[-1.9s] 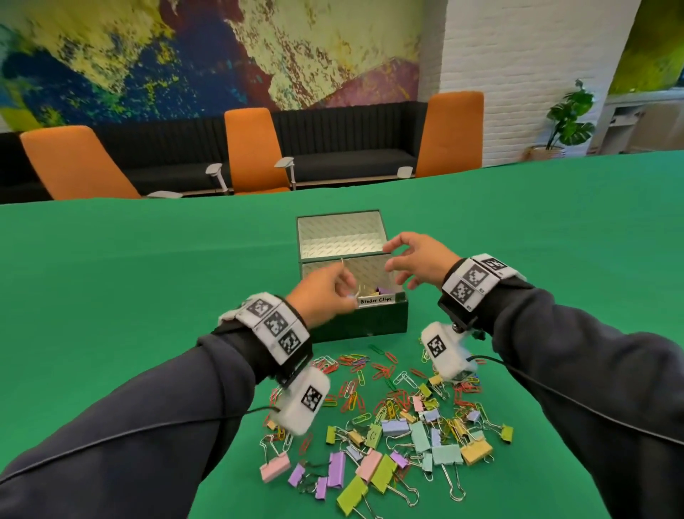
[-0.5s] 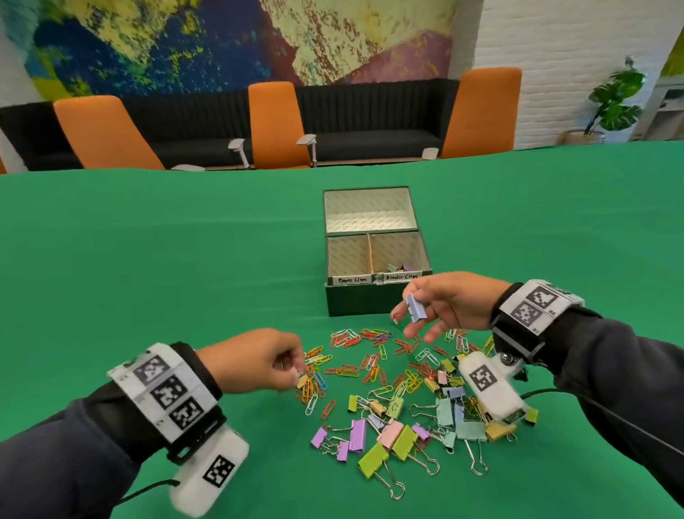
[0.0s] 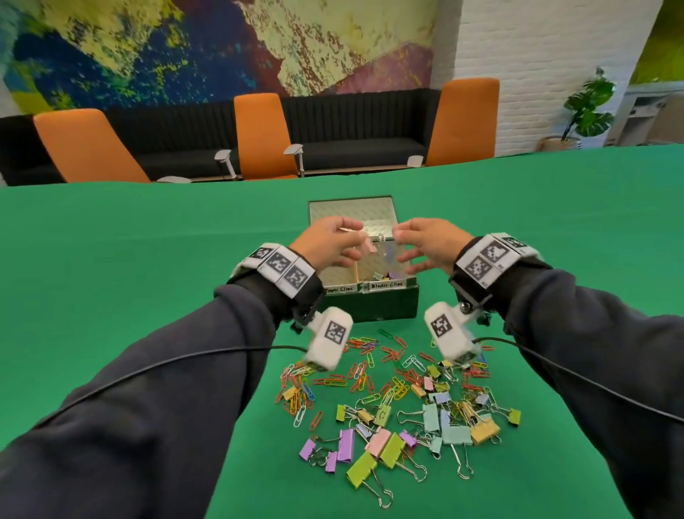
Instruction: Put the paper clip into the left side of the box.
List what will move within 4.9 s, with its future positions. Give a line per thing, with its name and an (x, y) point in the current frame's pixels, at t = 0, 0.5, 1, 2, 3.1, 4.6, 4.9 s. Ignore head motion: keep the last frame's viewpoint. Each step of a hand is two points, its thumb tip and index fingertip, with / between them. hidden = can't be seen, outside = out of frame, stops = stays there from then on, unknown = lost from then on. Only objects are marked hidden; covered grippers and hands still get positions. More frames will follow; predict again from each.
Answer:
large purple binder clip: (345, 445) (345, 445) (367, 408) (399, 332) (395, 328) (360, 310) (363, 313)
small purple binder clip: (308, 449) (308, 449) (324, 438) (359, 440) (359, 440) hidden hidden
left hand: (366, 237)/(363, 230) (303, 443)/(305, 426) (321, 436)/(324, 422) (360, 420)/(366, 406) (353, 369)/(359, 364) (363, 316)/(358, 299) (366, 319)/(363, 303)
right hand: (391, 238)/(390, 238) (365, 435)/(348, 415) (367, 418)/(364, 395) (396, 336)/(399, 335) (391, 335)/(395, 332) (364, 314)/(370, 321) (371, 313)/(378, 318)

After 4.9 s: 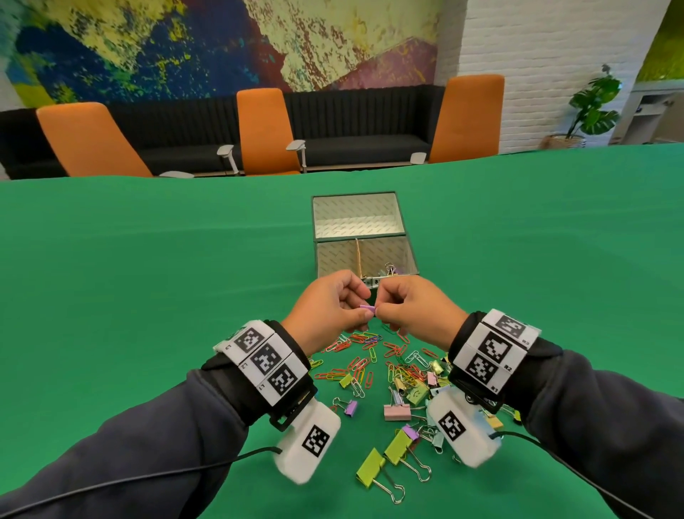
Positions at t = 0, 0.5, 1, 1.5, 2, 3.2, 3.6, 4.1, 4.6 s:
large purple binder clip: (368, 308) (340, 301) hidden hidden hidden hidden hidden hidden hidden
large lime green binder clip: (398, 446) (398, 446) (398, 446) (398, 446) (398, 446) (398, 446) (398, 446) (388, 456) (386, 411)
small lime green binder clip: (346, 380) (346, 380) (346, 380) (346, 380) (346, 380) (346, 380) (345, 374) (327, 332) (329, 358)
left hand: (370, 314)/(367, 299) (344, 302)/(345, 296) (364, 267)/(370, 265) (358, 415)/(358, 399) (345, 390)/(352, 388) (348, 388)/(358, 373) (344, 369)/(355, 366) (330, 332)/(331, 327) (324, 355)/(350, 344)
right hand: (375, 309)/(382, 314) (391, 338)/(392, 321) (401, 370)/(398, 361) (397, 404)/(385, 389) (410, 342)/(387, 338) (399, 338)/(389, 333) (401, 350)/(393, 344) (390, 467)/(357, 446) (393, 397)/(382, 390)

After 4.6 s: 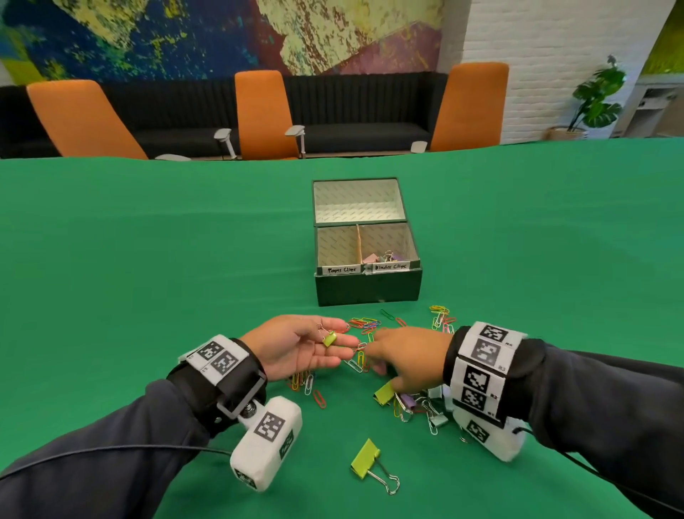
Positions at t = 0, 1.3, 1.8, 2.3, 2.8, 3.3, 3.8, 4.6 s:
large lime green binder clip: (385, 393) (405, 291) (428, 252) (412, 237) (406, 253) hidden hidden hidden
large lime green binder clip: (364, 458) (364, 458) (364, 458) (364, 458) (364, 458) (364, 465) (348, 350) (365, 316)
small lime green binder clip: (329, 339) (370, 308) hidden hidden hidden hidden hidden hidden
patterned light green binder clip: (426, 365) (426, 365) (426, 365) (426, 365) (426, 365) hidden hidden (416, 301)
left hand: (324, 338)/(349, 328) (370, 302)/(372, 292) (379, 240)/(382, 235) (363, 267)/(374, 262) (363, 293)/(369, 291) (363, 484)/(385, 454) (342, 361)/(363, 355) (368, 315)/(372, 297)
right hand: (391, 380)/(380, 373) (404, 281)/(399, 272) (420, 244)/(413, 238) (396, 222)/(394, 212) (421, 208)/(416, 210) (422, 387)/(404, 367) (415, 373)/(392, 355) (417, 294)/(402, 297)

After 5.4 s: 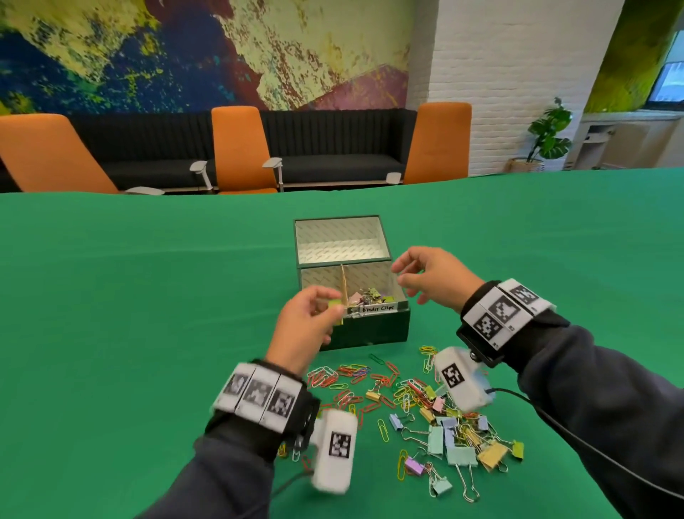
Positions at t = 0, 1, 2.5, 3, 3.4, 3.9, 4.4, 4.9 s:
left hand: (342, 305)/(342, 299) (399, 434)/(401, 413) (362, 285)/(360, 279) (371, 387)/(372, 377) (366, 387)/(356, 379) (345, 369)/(347, 358) (363, 305)/(359, 296) (414, 430)/(417, 415)
right hand: (400, 276)/(394, 272) (432, 459)/(432, 423) (397, 281)/(400, 271) (439, 400)/(431, 389) (448, 395)/(431, 394) (412, 357)/(402, 345) (394, 255)/(404, 235) (434, 402)/(425, 382)

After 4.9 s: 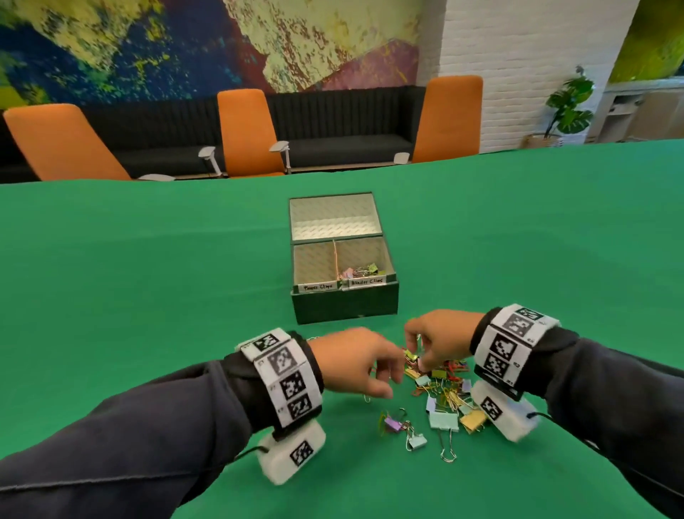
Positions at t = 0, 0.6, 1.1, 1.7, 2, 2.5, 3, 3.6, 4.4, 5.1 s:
small purple binder clip: (393, 424) (361, 377) (335, 340) (319, 335) (327, 300) hidden hidden hidden hidden hidden
left hand: (392, 390)/(397, 377) (371, 383)/(376, 381) (338, 341)/(332, 330) (317, 330)/(326, 326) (325, 297)/(325, 290) (397, 286)/(401, 285) (420, 359)/(412, 346) (393, 318)/(389, 310) (347, 296)/(346, 290) (380, 311)/(387, 309)
right hand: (417, 367)/(410, 350) (426, 344)/(414, 349) (422, 367)/(417, 357) (387, 279)/(383, 276) (395, 249)/(390, 239) (441, 337)/(429, 326) (442, 355)/(449, 344) (421, 312)/(422, 299) (393, 227)/(389, 214) (462, 385)/(454, 375)

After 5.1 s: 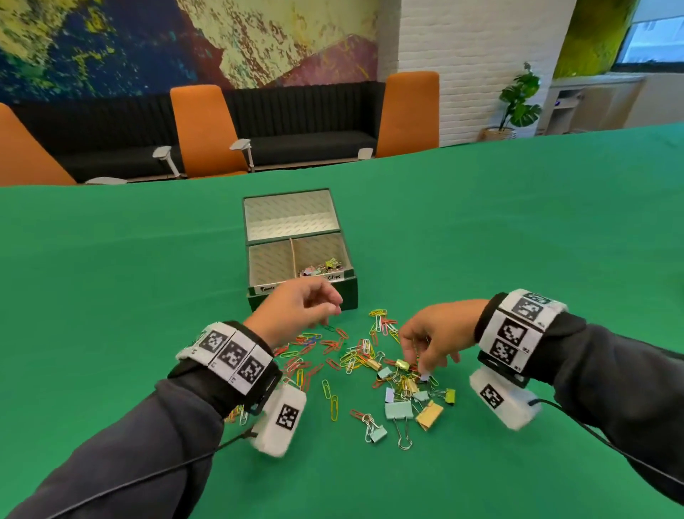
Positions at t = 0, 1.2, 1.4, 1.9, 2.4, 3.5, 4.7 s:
small mint binder clip: (377, 433) (317, 351) (297, 364) hidden hidden hidden hidden
large yellow binder clip: (429, 415) (429, 415) (429, 415) (431, 410) (330, 241) (313, 269) hidden
large mint binder clip: (399, 410) (399, 410) (399, 410) (399, 410) (349, 393) (340, 342) hidden
left hand: (335, 307)/(341, 305) (321, 345)/(325, 320) (302, 337)/(314, 330) (368, 399)/(367, 374) (356, 390)/(354, 381) (340, 337)/(341, 347) (286, 252)/(292, 255)
right hand: (417, 373)/(410, 364) (421, 342)/(406, 339) (431, 352)/(413, 346) (417, 406)/(420, 397) (338, 236)/(338, 236) (415, 379)/(398, 375) (338, 245)/(334, 226)

